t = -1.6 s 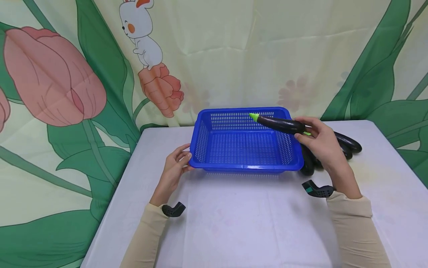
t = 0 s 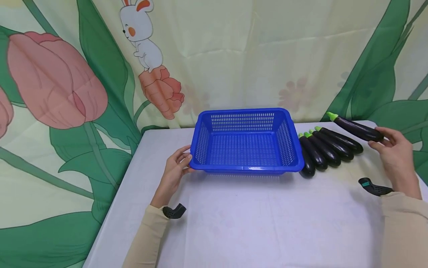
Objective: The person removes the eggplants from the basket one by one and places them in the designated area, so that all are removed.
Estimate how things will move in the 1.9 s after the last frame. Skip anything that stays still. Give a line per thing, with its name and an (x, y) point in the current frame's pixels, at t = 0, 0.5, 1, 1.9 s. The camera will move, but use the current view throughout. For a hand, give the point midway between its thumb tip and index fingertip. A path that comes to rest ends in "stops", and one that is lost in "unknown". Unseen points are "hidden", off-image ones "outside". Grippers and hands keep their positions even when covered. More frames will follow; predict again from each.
dark purple eggplant with green stem: (357, 130) (355, 132) (351, 137) (352, 137)
right hand: (378, 134) (375, 134) (371, 140) (372, 143)

